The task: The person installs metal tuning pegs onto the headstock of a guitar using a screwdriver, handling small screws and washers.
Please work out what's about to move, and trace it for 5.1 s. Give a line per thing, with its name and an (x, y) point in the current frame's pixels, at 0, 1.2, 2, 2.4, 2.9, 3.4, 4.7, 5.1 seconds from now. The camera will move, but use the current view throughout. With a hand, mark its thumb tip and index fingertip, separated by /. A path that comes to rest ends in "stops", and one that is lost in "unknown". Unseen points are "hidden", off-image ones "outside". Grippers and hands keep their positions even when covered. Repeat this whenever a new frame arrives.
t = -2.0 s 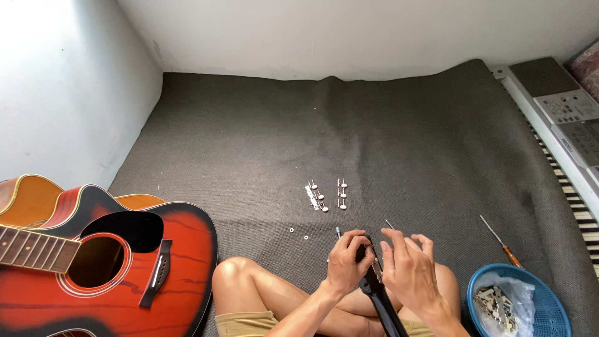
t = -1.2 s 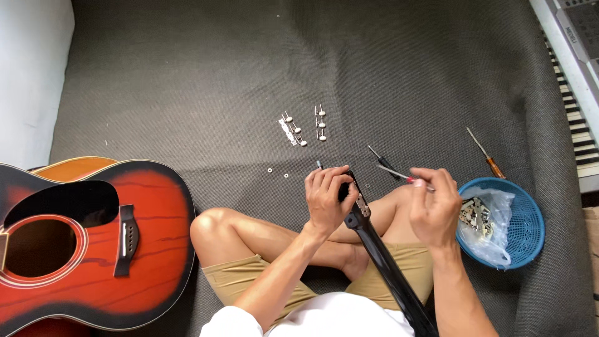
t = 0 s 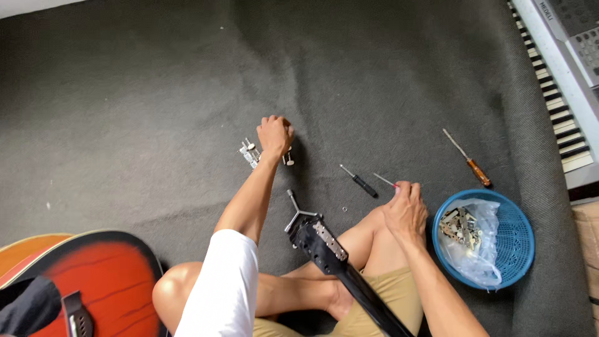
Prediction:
small red-handled screwdriver: (392, 184) (392, 190) (336, 273) (335, 273) (331, 280) (320, 275) (326, 256) (323, 256)
black guitar: (370, 300) (370, 300) (381, 311) (380, 312) (380, 312) (380, 317) stops
left hand: (291, 128)/(287, 126) (281, 232)/(285, 217) (316, 246)/(310, 241) (316, 246)/(311, 243) (317, 246)/(311, 241) (315, 248)/(309, 241) stops
right hand: (399, 191)/(398, 185) (397, 194)/(399, 191) (340, 277)/(337, 276) (339, 277)/(337, 275) (327, 280)/(328, 278) (324, 277)/(334, 275) (329, 261)/(325, 249) (337, 272)/(327, 253)

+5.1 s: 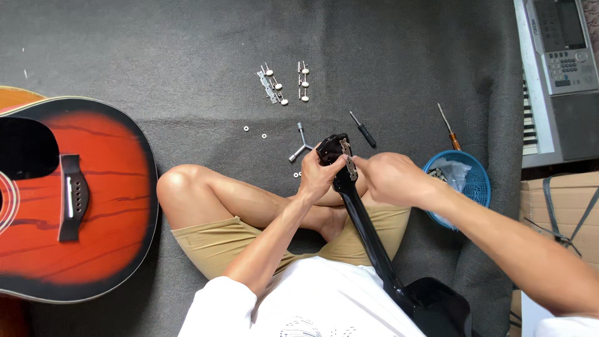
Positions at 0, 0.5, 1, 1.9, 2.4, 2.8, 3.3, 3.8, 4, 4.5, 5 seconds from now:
small red-handled screwdriver: (356, 161) (361, 164) (369, 166) (371, 170) (372, 167) (375, 168) (370, 172) (370, 165) stops
black guitar: (370, 240) (371, 240) (373, 239) (375, 239) (376, 239) (385, 239) stops
right hand: (370, 172)/(357, 161) (368, 167)/(362, 165) (375, 160)/(375, 151) (370, 171)/(371, 154) (372, 169)/(372, 153) (376, 167)/(375, 150) (373, 170)/(373, 150) (375, 166)/(376, 152) (377, 167)/(377, 151) (372, 170)/(373, 151) (375, 169)/(374, 148)

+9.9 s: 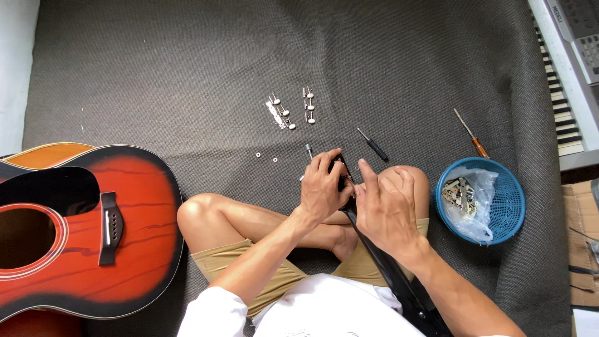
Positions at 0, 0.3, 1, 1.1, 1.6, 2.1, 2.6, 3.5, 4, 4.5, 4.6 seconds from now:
right hand: (358, 189)/(360, 160) (357, 191)/(354, 163) (356, 186)/(359, 160) (358, 187)/(357, 163) (355, 187)/(357, 162) (356, 186)/(358, 162) (355, 189)/(356, 164) (352, 193)/(349, 170) (351, 194)/(352, 168) stops

